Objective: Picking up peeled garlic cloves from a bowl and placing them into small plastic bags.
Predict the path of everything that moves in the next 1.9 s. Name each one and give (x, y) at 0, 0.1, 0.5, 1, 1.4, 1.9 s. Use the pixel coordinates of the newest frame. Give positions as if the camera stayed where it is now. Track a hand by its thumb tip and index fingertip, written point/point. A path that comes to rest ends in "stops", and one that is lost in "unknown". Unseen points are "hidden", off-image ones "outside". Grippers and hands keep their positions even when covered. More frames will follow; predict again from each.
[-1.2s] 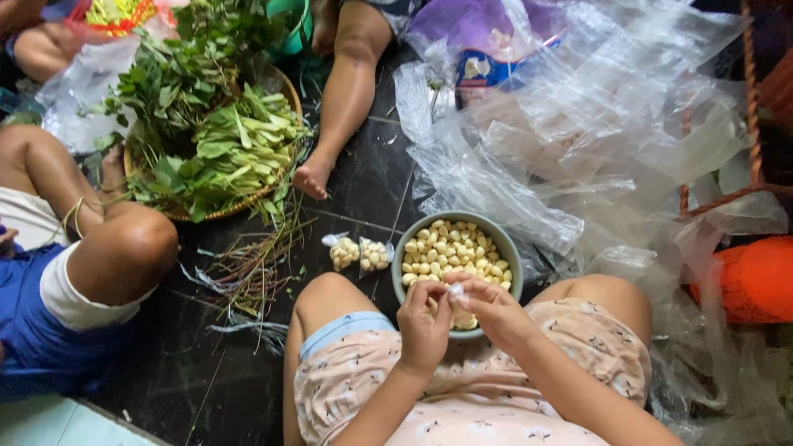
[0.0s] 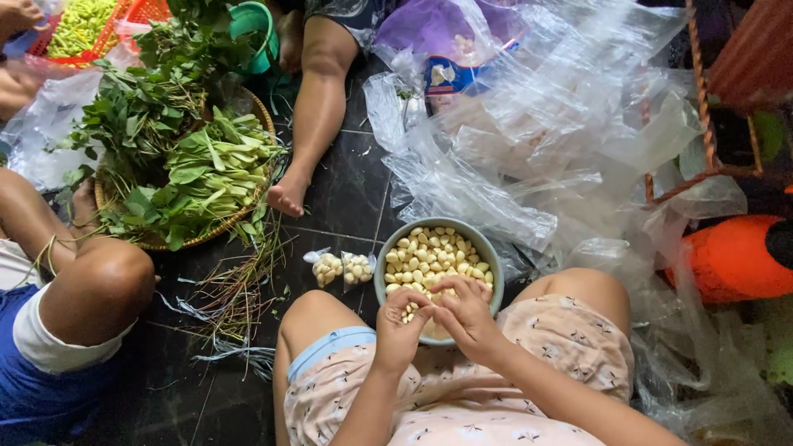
small plastic bag of garlic cloves: (424, 317) (424, 319) (368, 225) (365, 235) stops
empty clear plastic bag: hidden hidden hidden (447, 215) (440, 241) (420, 280)
left hand: (435, 309)/(430, 309) (433, 308)/(429, 307) (365, 230)/(363, 230) (446, 260)/(433, 250) (459, 304)/(458, 303) (447, 311)/(448, 302)
right hand: (436, 311)/(432, 315) (440, 310)/(431, 315) (555, 245)/(535, 210) (481, 256)/(487, 254) (470, 279)/(474, 278) (457, 292)/(462, 290)

